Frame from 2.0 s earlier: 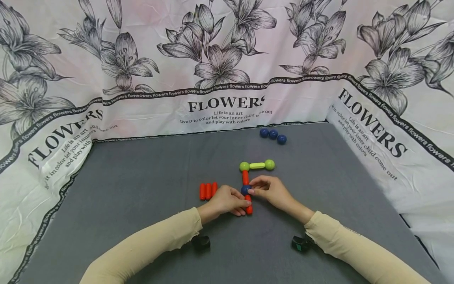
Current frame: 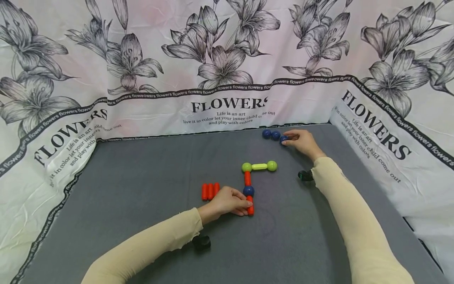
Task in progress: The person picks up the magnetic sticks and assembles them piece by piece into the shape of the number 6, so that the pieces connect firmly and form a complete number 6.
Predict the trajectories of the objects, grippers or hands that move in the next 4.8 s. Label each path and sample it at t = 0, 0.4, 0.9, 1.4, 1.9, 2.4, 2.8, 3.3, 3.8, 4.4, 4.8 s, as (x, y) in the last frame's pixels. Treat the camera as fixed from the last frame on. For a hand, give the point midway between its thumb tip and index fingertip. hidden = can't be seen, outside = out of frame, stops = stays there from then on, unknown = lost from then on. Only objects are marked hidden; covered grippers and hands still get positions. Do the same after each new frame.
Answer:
blue magnetic ball: (284, 140) (285, 141) (284, 141) (283, 149) (274, 166) (262, 198) (257, 210) (255, 215) stops
right hand: (286, 138) (286, 138) (286, 139) (285, 147) (275, 165) (264, 197) (260, 210) stops

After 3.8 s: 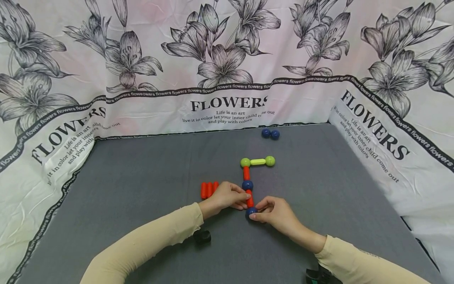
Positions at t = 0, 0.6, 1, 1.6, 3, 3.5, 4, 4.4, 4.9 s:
red magnetic stick: (216, 189) (216, 189) (216, 189) (216, 189) (216, 189) (218, 191) (218, 189) (218, 186) (226, 180)
left hand: (253, 197) (253, 197) (252, 197) (250, 209) (254, 213) stops
right hand: (257, 212) (257, 212) (257, 212) (258, 187) (220, 184) (222, 186) (224, 187) (225, 184) (232, 179)

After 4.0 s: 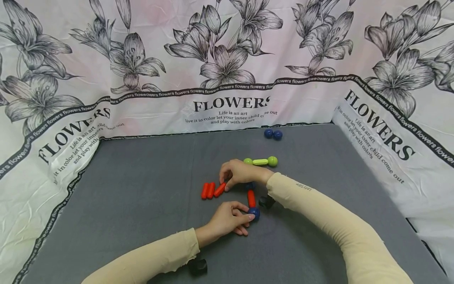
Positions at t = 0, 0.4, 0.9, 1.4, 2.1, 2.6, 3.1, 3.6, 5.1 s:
red magnetic stick: (220, 189) (220, 186) (228, 180) (248, 175) (266, 183) (264, 185) stops
right hand: (226, 187) (228, 184) (234, 179) (254, 176) (271, 184) (269, 186) (269, 186) (269, 186) (258, 158)

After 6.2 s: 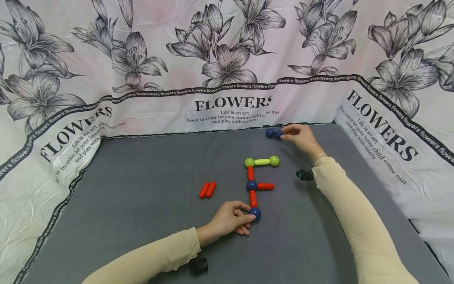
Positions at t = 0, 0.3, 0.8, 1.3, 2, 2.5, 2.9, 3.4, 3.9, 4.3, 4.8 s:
red magnetic stick: (211, 190) (211, 190) (211, 190) (211, 190) (212, 190) (211, 191) (212, 189) (222, 181) (249, 182) (269, 197) (271, 211)
right hand: (284, 134) (274, 136) (237, 154) (218, 178) (218, 184) (218, 187) (220, 185) (230, 179) (256, 182) (277, 198) (279, 212)

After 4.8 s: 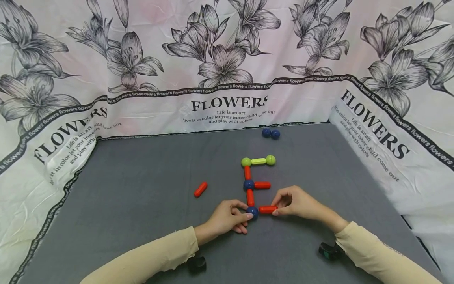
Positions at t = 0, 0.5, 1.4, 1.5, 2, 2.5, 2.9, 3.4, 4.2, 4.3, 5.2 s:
blue magnetic ball: (275, 134) (275, 134) (275, 134) (275, 134) (275, 134) (275, 134) (275, 134) (275, 135) (278, 136) (278, 137) (280, 171)
left hand: (255, 212) (255, 212) (252, 209) (251, 204) (260, 181) (267, 182) stops
right hand: (276, 211) (274, 212) (274, 210) (275, 205) (285, 156) (282, 134) (279, 133) (279, 134) (282, 135) (282, 136) (283, 170)

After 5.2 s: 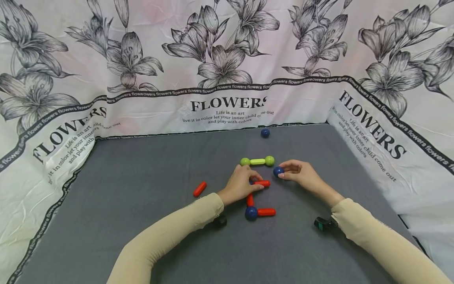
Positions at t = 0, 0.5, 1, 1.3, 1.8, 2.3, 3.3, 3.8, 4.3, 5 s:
blue magnetic ball: (279, 171) (277, 179) (276, 182) stops
left hand: (266, 184) (266, 184) (266, 184) (266, 184) (266, 184) (266, 184) (259, 194) (252, 208) (252, 210) (254, 213)
right hand: (282, 170) (279, 177) (279, 180) (278, 181) (278, 181) (278, 181) (278, 181) (278, 181) (265, 169) (219, 170)

